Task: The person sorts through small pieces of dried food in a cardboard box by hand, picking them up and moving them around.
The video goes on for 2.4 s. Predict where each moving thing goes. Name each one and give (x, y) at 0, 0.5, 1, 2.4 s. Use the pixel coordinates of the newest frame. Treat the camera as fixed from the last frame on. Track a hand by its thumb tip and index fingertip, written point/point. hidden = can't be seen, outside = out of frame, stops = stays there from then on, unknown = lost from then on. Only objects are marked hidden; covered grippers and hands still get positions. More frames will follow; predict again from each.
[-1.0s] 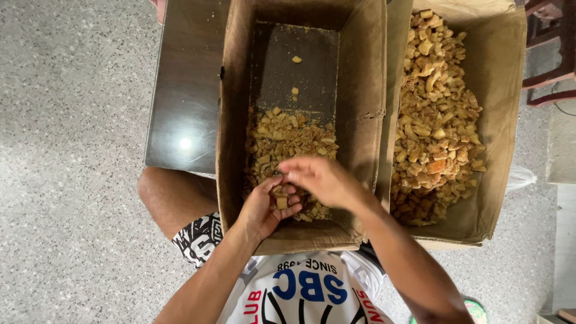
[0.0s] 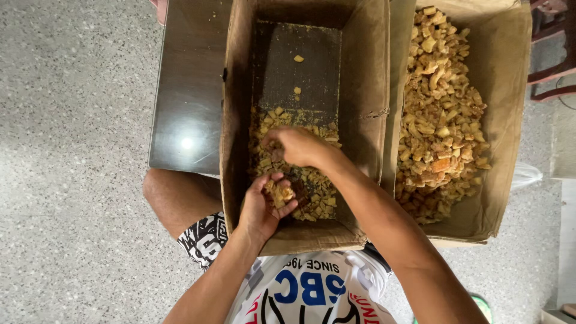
handful of golden dried food pieces: (280, 193) (276, 198) (266, 194) (279, 201)
left hand: (264, 176)/(280, 177) (269, 172)/(295, 161) (249, 173)/(264, 177) (270, 174)/(288, 179)
right hand: (280, 164)/(266, 151) (294, 152)/(284, 144) (299, 168)/(294, 165) (309, 187)/(285, 174)

